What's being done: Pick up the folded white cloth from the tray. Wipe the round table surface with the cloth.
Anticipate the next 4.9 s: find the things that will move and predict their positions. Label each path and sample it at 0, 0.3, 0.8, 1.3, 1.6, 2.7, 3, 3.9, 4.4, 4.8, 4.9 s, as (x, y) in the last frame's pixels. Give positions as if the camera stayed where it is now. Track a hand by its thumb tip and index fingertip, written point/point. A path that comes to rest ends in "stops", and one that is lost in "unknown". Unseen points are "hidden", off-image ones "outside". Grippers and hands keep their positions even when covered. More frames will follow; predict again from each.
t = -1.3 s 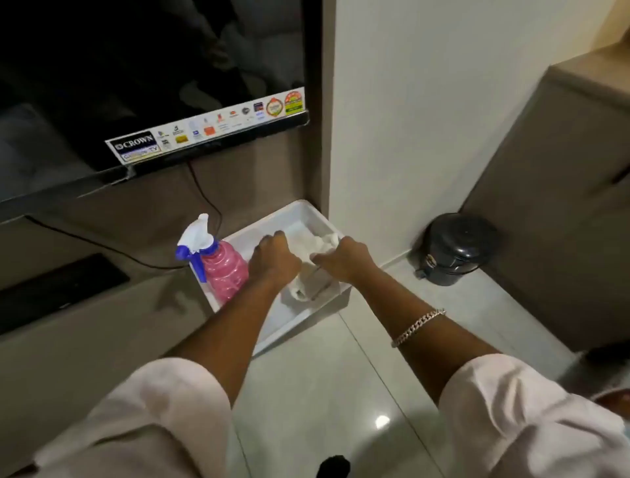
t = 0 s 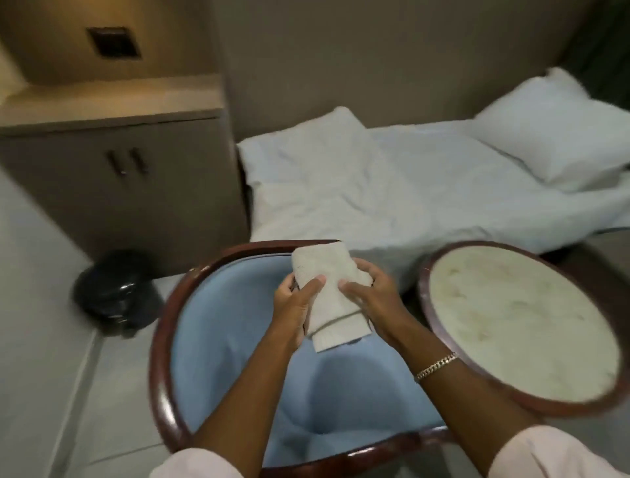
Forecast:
folded white cloth: (331, 294) (437, 303) (507, 290) (491, 251) (487, 247) (596, 326) (510, 347) (485, 323) (433, 303) (421, 281) (419, 272)
left hand: (325, 281)/(317, 273) (437, 288)/(425, 282) (488, 281)/(459, 272) (468, 298)/(449, 280) (469, 296)/(450, 279) (468, 298)/(452, 277) (469, 296)/(452, 276) (477, 301)/(465, 291) (456, 304)/(441, 289) (444, 280)/(432, 268) (439, 267)/(425, 257)
right hand: (338, 284)/(346, 264) (449, 296)/(479, 283) (520, 286)/(536, 269) (469, 247)/(474, 238) (469, 244)/(473, 235) (583, 315)/(598, 312) (501, 361)/(494, 338) (507, 334)/(499, 307) (505, 351)/(488, 312) (505, 353)/(495, 310) (506, 354)/(499, 309)

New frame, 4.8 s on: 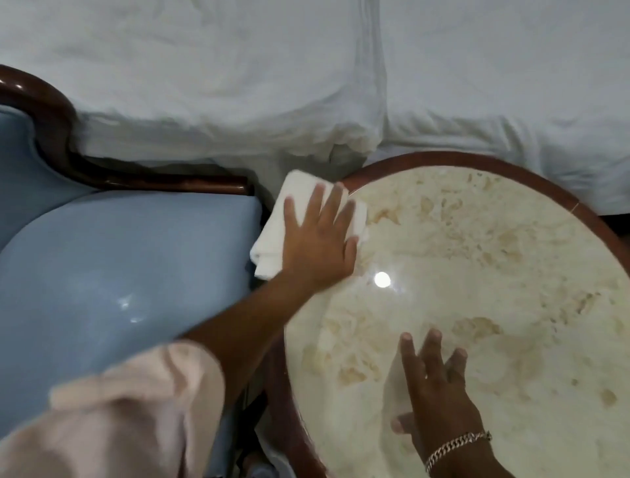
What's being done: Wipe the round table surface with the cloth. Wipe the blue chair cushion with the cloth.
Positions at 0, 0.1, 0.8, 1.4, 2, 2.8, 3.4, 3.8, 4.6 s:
folded white cloth: (305, 225) (316, 204) (365, 199) (343, 301) (108, 349) (119, 391) (61, 376) outside outside
left hand: (352, 237)/(346, 202) (359, 205)/(349, 175) (415, 212)/(408, 178) (216, 319)/(222, 288) outside outside outside outside outside
right hand: (390, 420)/(421, 335) (394, 419)/(429, 336) (400, 415)/(406, 333) (350, 324)/(400, 296) (89, 402)/(89, 336) (123, 444)/(92, 411) (67, 447)/(29, 400) outside outside

